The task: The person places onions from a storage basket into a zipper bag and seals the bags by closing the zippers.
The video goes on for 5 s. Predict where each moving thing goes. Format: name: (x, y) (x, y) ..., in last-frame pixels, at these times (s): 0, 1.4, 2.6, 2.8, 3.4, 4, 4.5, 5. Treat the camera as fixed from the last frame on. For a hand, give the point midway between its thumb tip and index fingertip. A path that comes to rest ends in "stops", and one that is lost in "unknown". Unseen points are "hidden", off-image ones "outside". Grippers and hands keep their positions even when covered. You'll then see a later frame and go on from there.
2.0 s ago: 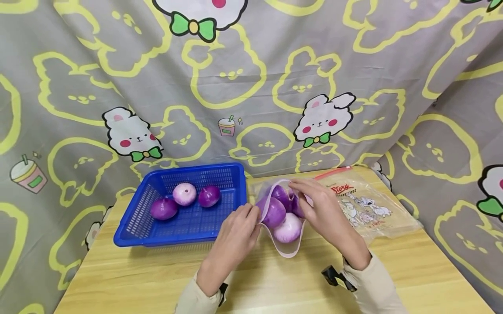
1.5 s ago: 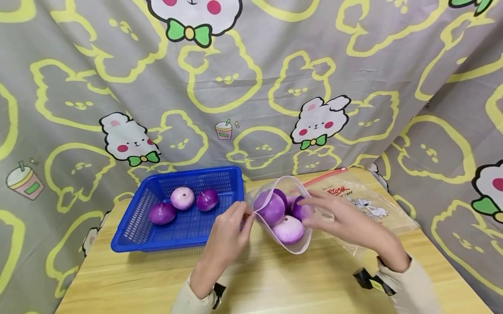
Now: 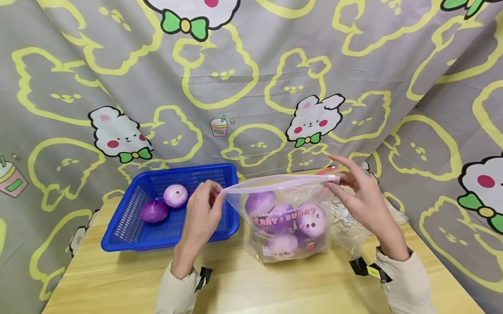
pink-zip bag filled with onions: (286, 222) (268, 237) (276, 240) (276, 240) (279, 238) (279, 236) stops
left hand: (221, 192) (288, 222) (282, 219) (281, 219) (281, 217) (277, 214) (275, 213) (272, 211)
right hand: (329, 172) (288, 226) (296, 222) (297, 221) (301, 217) (309, 210) (313, 207) (319, 202)

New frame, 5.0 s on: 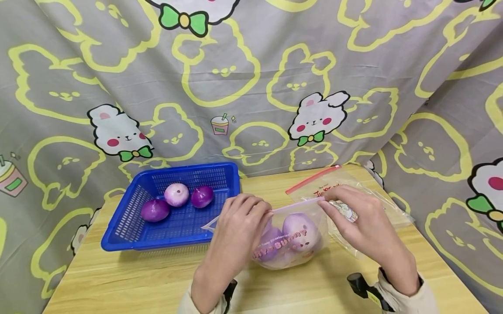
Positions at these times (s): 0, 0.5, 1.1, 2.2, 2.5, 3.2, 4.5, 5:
pink-zip bag filled with onions: (283, 237) (283, 237) (278, 237) (273, 238) (278, 237) (282, 225) (295, 218) (305, 219)
red-zip clear bag: (352, 201) (352, 201) (352, 201) (352, 201) (352, 201) (352, 201) (367, 196) (379, 171)
left hand: (273, 213) (268, 212) (263, 211) (251, 210) (246, 208) (231, 206) (256, 216) (272, 239)
right hand: (322, 205) (327, 201) (327, 197) (338, 189) (345, 187) (349, 178) (363, 201) (375, 181)

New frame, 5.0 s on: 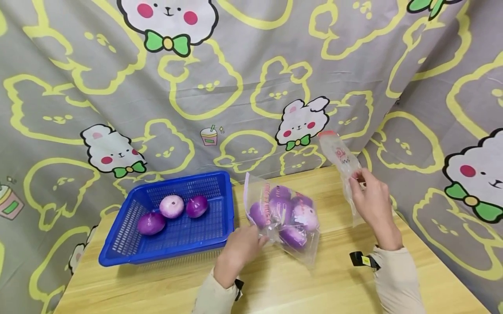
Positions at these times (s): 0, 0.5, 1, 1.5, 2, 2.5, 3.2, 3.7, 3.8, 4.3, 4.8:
pink-zip bag filled with onions: (284, 217) (322, 194) stops
red-zip clear bag: (343, 168) (334, 159) (262, 188) (245, 213) (219, 213) (223, 213) (239, 192) (236, 200) (232, 199) (247, 201) (251, 198)
left hand: (264, 241) (291, 226) (223, 202) (236, 216) (228, 225) (226, 227) (215, 218) (217, 225) (215, 225) (250, 242) (257, 246)
right hand: (355, 178) (348, 178) (287, 205) (253, 217) (223, 230) (254, 211) (283, 193) (271, 184) (267, 182) (271, 175) (266, 183)

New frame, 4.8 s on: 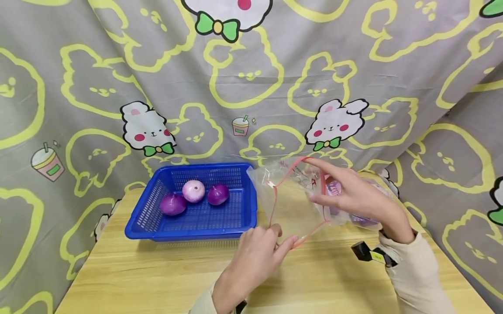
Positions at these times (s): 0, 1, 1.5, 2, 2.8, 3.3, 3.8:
red-zip clear bag: (296, 194) (294, 201) (300, 207) (302, 201) (300, 200) stops
left hand: (289, 243) (306, 253) (309, 262) (296, 246) (298, 244) (268, 217) (245, 205)

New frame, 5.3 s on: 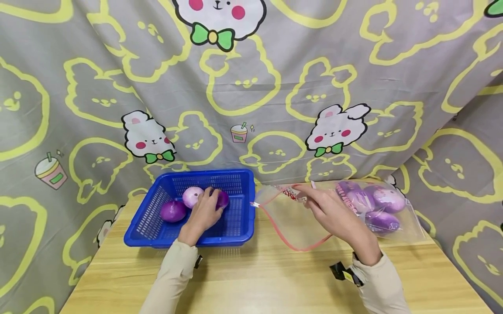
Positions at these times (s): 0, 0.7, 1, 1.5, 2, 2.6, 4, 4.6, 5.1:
red-zip clear bag: (295, 214) (295, 214) (293, 214) (289, 213) (284, 212) (289, 210) stops
round dark purple onion: (219, 199) (221, 209) (218, 207) (221, 200) (221, 195) (238, 201) (288, 229) (293, 200) (293, 200)
left hand: (220, 201) (223, 211) (221, 209) (223, 201) (223, 198) (241, 207) (281, 229) (280, 242) (278, 233)

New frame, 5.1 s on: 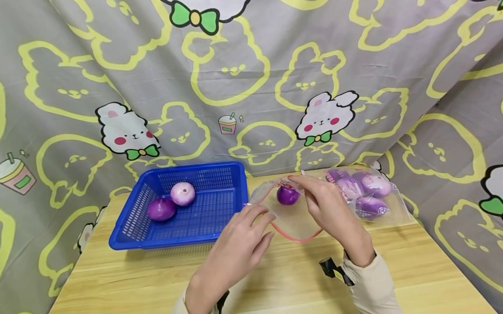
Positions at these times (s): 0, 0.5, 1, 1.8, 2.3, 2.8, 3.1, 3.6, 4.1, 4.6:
oval dark purple onion: (161, 209) (161, 209) (161, 209) (161, 209) (161, 209) (164, 205) (167, 207) (172, 212) (174, 210) (176, 207)
left hand: (275, 227) (254, 213) (237, 203) (207, 194) (187, 193) (166, 201) (168, 206) (171, 212) (173, 212) (173, 208)

